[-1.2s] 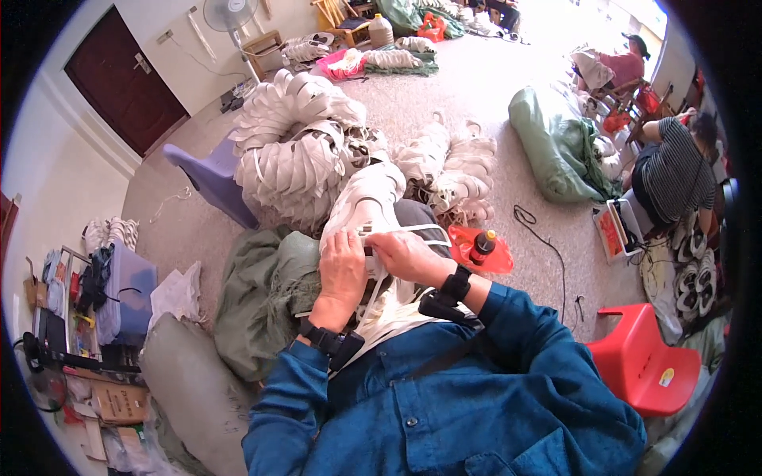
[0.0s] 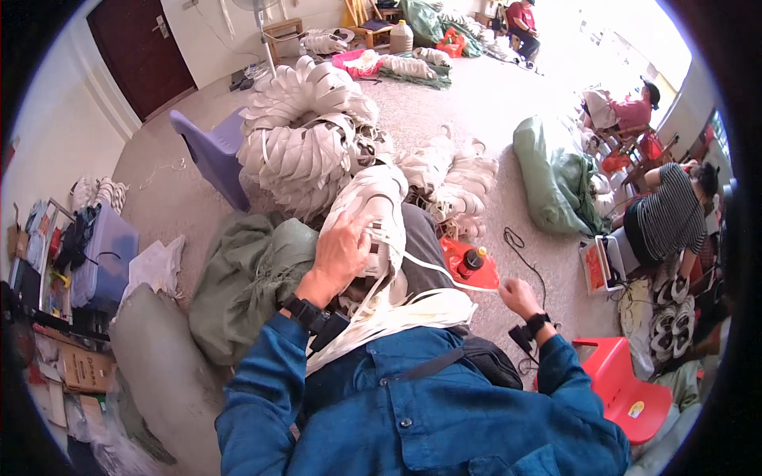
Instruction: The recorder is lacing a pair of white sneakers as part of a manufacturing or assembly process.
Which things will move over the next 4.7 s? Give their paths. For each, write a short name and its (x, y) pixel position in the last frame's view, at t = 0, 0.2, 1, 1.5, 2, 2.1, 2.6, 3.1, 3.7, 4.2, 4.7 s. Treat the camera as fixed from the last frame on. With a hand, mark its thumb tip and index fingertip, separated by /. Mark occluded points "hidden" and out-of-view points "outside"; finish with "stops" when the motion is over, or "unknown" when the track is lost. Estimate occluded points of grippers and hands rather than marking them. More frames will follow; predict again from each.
white sneaker: (369, 228) (371, 226) (372, 225) (367, 229) (374, 228) (376, 229) (378, 220) (380, 218) (385, 217) (381, 218) (371, 226)
white shoelace: (429, 267) (419, 260) (395, 264) (400, 246) (397, 242) (387, 240) (379, 263) (377, 274) (382, 258) (441, 236) (454, 257)
left hand: (365, 233)/(365, 216) (370, 236)/(370, 227) (365, 241)/(362, 231) (376, 295)/(372, 288) (364, 279)/(366, 276) (334, 258)/(336, 255) (367, 246)/(368, 237) (368, 245)/(368, 233) (368, 243)/(369, 235) (366, 252)/(371, 240) (399, 260)/(392, 250)
right hand: (504, 288)/(507, 291) (443, 250)/(447, 253) (407, 271)/(414, 284) (417, 246)/(416, 265) (423, 243)/(422, 262) (423, 244)/(424, 263) (392, 286)/(397, 298) (386, 293)/(392, 304) (395, 276)/(396, 292) (509, 226)/(508, 243) (571, 259)/(566, 257)

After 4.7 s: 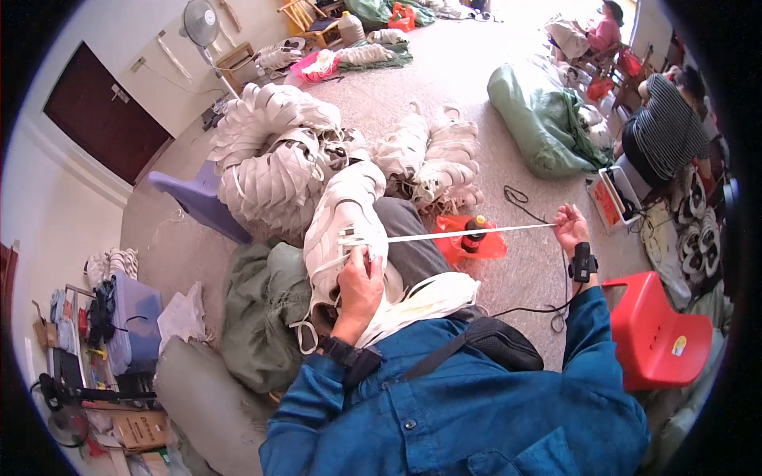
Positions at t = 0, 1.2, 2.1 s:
white shoelace: (446, 234) (354, 248) (337, 261)
left hand: (380, 259)/(371, 252) (381, 265)/(371, 249) (365, 261)/(368, 258)
right hand: (568, 202)/(562, 202) (388, 254)/(388, 247) (372, 267)/(384, 267)

